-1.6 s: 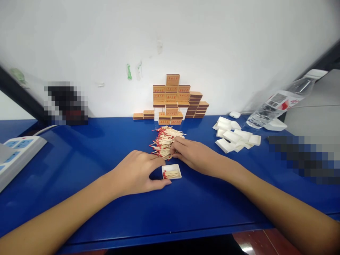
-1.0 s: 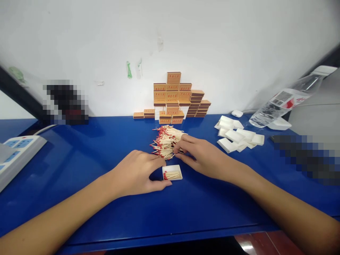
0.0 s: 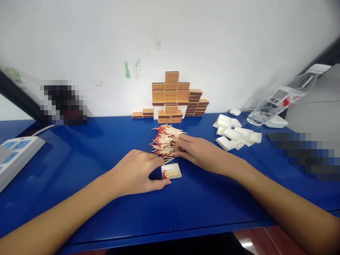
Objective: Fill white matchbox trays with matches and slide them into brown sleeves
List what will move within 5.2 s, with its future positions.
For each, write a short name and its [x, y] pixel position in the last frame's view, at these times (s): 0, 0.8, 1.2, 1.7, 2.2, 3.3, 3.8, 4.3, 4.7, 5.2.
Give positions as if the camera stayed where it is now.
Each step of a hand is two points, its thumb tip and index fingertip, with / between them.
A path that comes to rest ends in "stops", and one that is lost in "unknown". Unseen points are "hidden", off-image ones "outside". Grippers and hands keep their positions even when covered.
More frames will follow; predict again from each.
right hand: [176, 153]/[180, 155] [177, 166]/[178, 167] [175, 171]/[176, 171] [181, 155]/[184, 157] [176, 163]/[177, 166] [181, 160]/[187, 163] [178, 171]/[181, 171] [174, 172]/[177, 174] [171, 179]/[175, 181] [178, 172]/[181, 175]

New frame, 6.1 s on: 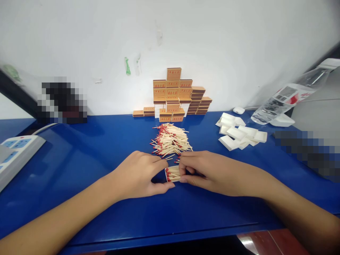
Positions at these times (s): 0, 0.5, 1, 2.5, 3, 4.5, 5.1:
right hand: [183, 178]/[187, 181] [177, 172]/[181, 176] [182, 161]/[189, 164] [177, 174]/[183, 176] [179, 172]/[183, 176] [178, 161]/[177, 163] [183, 152]/[186, 156]

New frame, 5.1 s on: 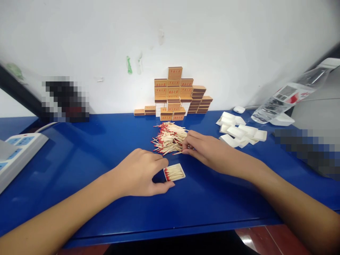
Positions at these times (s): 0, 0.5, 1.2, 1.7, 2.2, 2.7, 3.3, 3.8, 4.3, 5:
white matchbox tray: [174, 173] [173, 167] [174, 168] [175, 171] [176, 172] [175, 170] [175, 168] [175, 166] [173, 159] [173, 160]
red-tipped match: hidden hidden hidden hidden hidden hidden [185, 139] [179, 144] [171, 153] hidden
left hand: [172, 182]/[161, 174] [171, 176]/[161, 168] [171, 176]/[161, 168] [172, 179]/[162, 170] [173, 181]/[164, 172] [172, 179]/[164, 169] [171, 176]/[162, 168] [171, 174]/[164, 165] [171, 167]/[164, 159] [171, 167]/[164, 159]
right hand: [184, 151]/[187, 154] [183, 160]/[183, 161] [181, 163]/[180, 166] [180, 161]/[181, 164] [179, 150]/[184, 150] [189, 147]/[192, 150] [189, 139]/[191, 142] [181, 145]/[181, 144] [174, 152]/[178, 154] [178, 155]/[178, 158]

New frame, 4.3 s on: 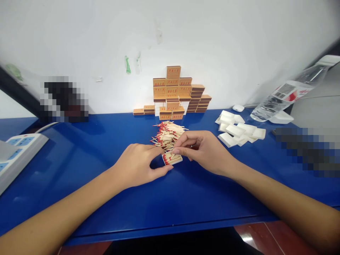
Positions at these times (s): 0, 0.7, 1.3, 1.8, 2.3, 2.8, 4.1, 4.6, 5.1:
white matchbox tray: [172, 158] [172, 158] [175, 168] [175, 169] [175, 168] [174, 161] [176, 170] stops
red-tipped match: hidden hidden hidden [183, 150] [173, 150] [171, 156] hidden hidden hidden
left hand: [170, 166]/[163, 158] [170, 165]/[163, 157] [171, 177]/[165, 168] [171, 176]/[165, 168] [171, 175]/[165, 166] [171, 169]/[164, 162] [172, 178]/[166, 168] [172, 175]/[164, 167] [171, 175]/[165, 166]
right hand: [172, 151]/[176, 153] [176, 154]/[177, 157] [185, 153]/[190, 152] [190, 149]/[195, 152] [178, 149]/[176, 150] [173, 155]/[178, 157] [189, 145]/[193, 149] [178, 163]/[181, 164] [179, 158]/[180, 160]

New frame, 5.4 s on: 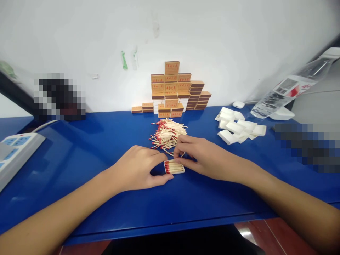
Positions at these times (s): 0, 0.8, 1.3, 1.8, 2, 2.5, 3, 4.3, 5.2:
right hand: [178, 159]/[177, 162] [185, 154]/[189, 156] [177, 167]/[178, 170] [181, 158]/[182, 160] [181, 152]/[182, 154] [180, 154]/[185, 157] [182, 159]/[185, 161] [180, 171]/[182, 174] [179, 153]/[186, 157]

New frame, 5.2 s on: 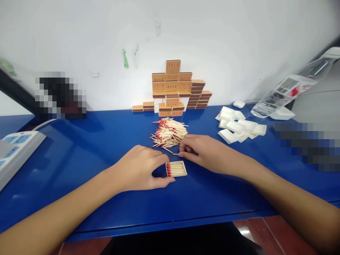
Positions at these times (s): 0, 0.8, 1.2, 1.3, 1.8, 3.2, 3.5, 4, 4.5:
right hand: [180, 152]/[187, 155] [176, 155]/[179, 157] [177, 150]/[179, 153] [180, 148]/[184, 152] [179, 155]/[184, 159] [178, 166]/[181, 169] [177, 165]/[177, 168] [179, 165]/[180, 168] [179, 165]/[182, 167]

